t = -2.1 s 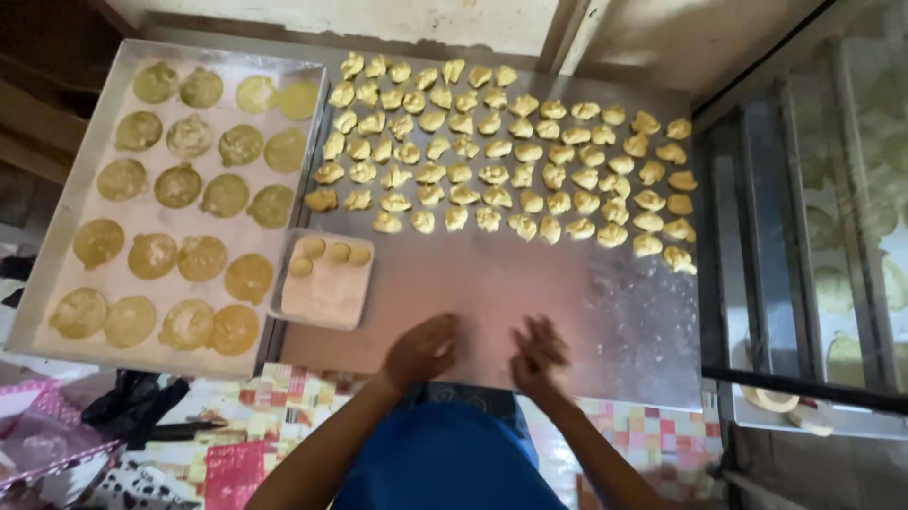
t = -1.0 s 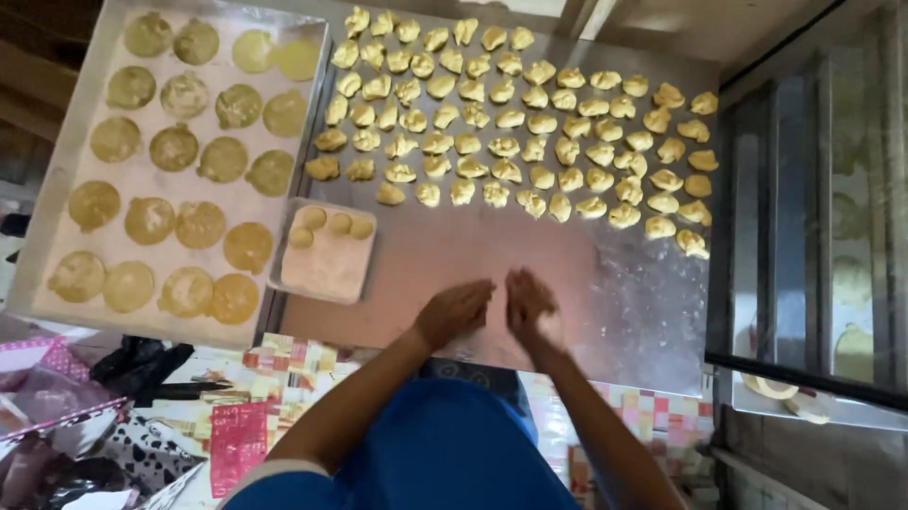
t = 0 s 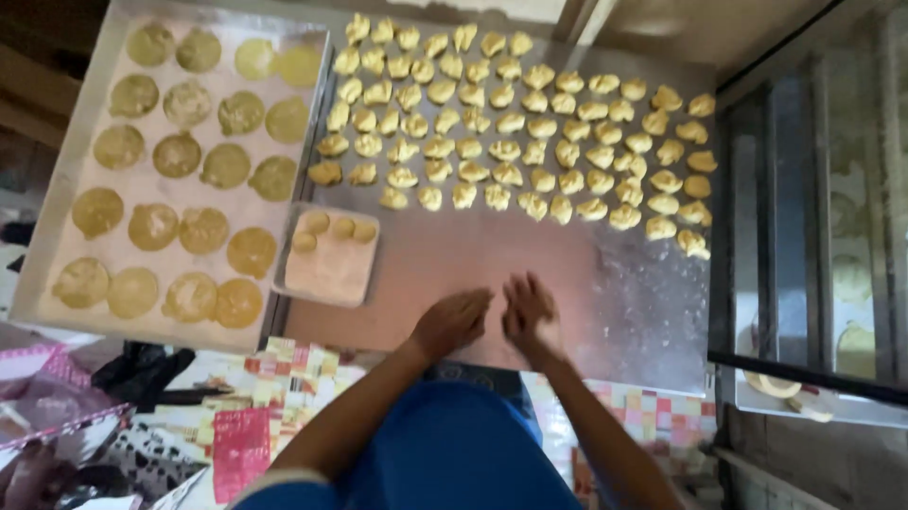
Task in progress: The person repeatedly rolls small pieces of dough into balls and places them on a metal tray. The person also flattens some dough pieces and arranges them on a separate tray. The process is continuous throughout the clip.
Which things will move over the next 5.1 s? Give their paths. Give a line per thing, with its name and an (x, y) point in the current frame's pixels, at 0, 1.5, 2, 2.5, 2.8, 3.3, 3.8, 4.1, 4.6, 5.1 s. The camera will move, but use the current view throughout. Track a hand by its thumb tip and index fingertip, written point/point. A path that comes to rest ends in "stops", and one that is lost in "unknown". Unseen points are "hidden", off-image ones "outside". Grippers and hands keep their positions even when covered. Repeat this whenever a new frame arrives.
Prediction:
small yellow dough ball: hidden hidden hidden (546, 307) (546, 307) (551, 305) (519, 320) (512, 322) (502, 343) (498, 359)
small yellow dough ball: hidden hidden hidden (440, 302) (439, 304) (442, 304) (444, 316) (438, 321) (424, 333) (424, 333)
left hand: (482, 315)/(484, 297) (458, 303)/(463, 284) (473, 320)/(481, 297) (437, 303)/(436, 282) (413, 312)/(413, 300) (444, 307)/(447, 292) (434, 316)/(447, 290) (447, 310)/(449, 293) (487, 369)/(491, 354) (483, 373)/(481, 367)
right hand: (512, 311)/(513, 286) (537, 299)/(536, 287) (510, 307)/(517, 287) (625, 306)/(626, 291) (605, 346)/(606, 330) (548, 313)/(556, 299) (538, 326)/(520, 302) (530, 333)/(513, 306) (515, 352)/(510, 324) (507, 373)/(514, 348)

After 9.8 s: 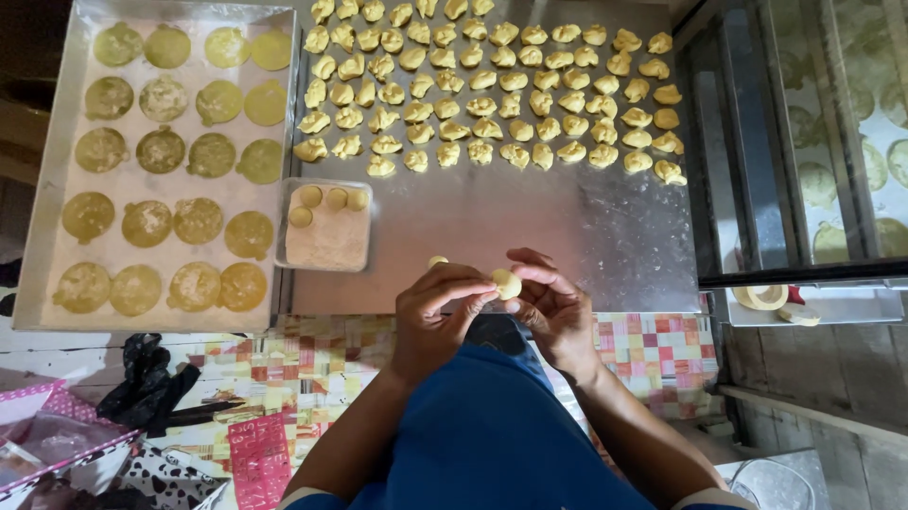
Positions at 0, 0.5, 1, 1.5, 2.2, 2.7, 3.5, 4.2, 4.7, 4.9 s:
small yellow dough ball: (505, 283) (504, 288) (517, 288) (473, 284) (372, 244) (321, 224) stops
small yellow dough ball: (437, 262) (437, 262) (437, 262) (437, 262) (437, 262) (437, 262) (465, 266) (470, 277) (477, 281) (481, 278)
left hand: (493, 291)/(491, 285) (486, 291)/(493, 289) (507, 306)/(506, 284) (463, 287)/(452, 272) (392, 297)/(389, 292) (384, 300)/(380, 295) (437, 289)/(428, 265) (452, 301)/(448, 280) (458, 305)/(459, 290) (453, 290)/(461, 285)
right hand: (507, 303)/(515, 270) (510, 310)/(516, 284) (528, 298)/(517, 268) (489, 297)/(482, 273) (303, 236)/(297, 231) (406, 233)/(392, 219) (473, 265)/(450, 252) (479, 295)/(472, 265) (494, 303)/(490, 275) (493, 290)/(491, 272)

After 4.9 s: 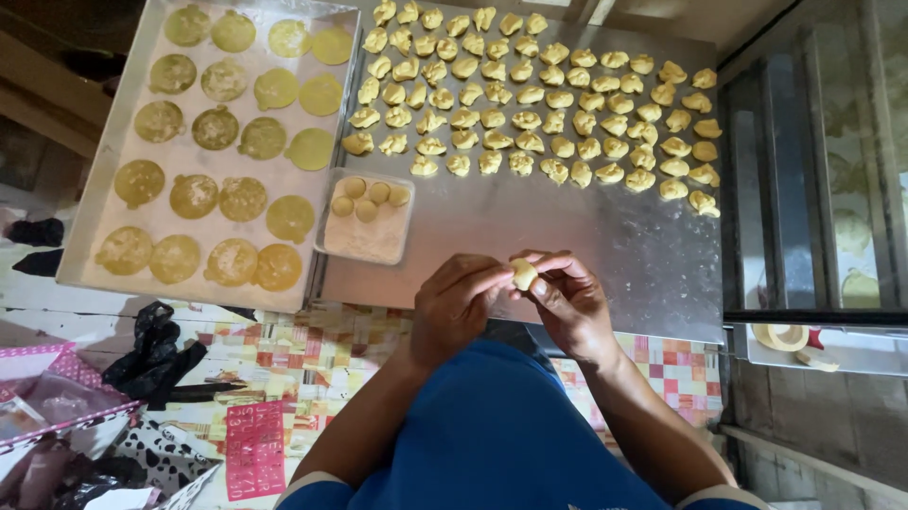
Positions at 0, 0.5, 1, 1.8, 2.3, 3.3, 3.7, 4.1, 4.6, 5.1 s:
left hand: (504, 277)/(512, 273) (520, 269)/(521, 262) (524, 276)/(529, 275) (511, 279)/(522, 274) (518, 277)/(526, 271) (516, 277)/(528, 273) (519, 277)/(520, 271) (519, 273)/(519, 264) (501, 269)/(497, 247) (508, 289)/(509, 268)
right hand: (535, 285)/(535, 268) (531, 288)/(539, 258) (548, 285)/(542, 269) (532, 288)/(532, 259) (543, 285)/(538, 266) (526, 296)/(534, 268) (532, 290)/(542, 264) (529, 290)/(541, 267) (541, 284)/(523, 252) (524, 287)/(515, 256)

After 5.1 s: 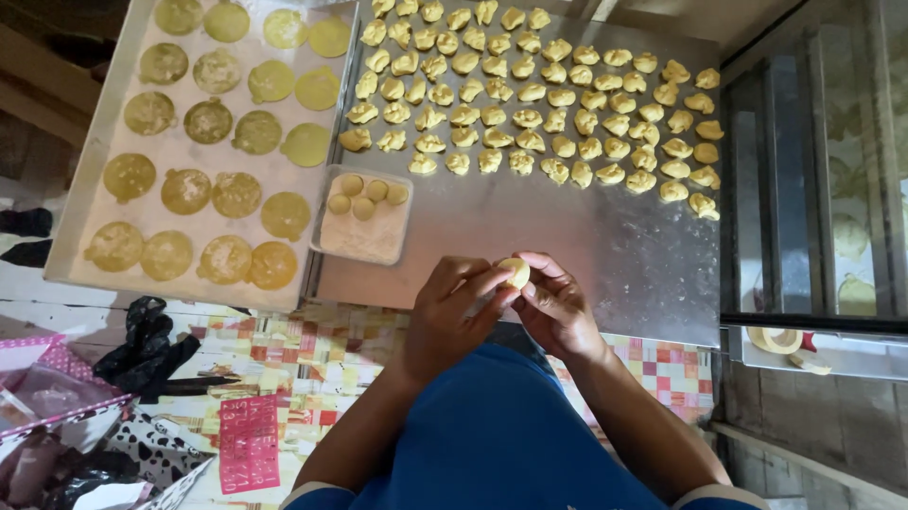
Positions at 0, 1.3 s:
left hand: (510, 290)/(512, 268) (463, 271)/(462, 266)
right hand: (525, 286)/(516, 255) (524, 284)/(526, 273)

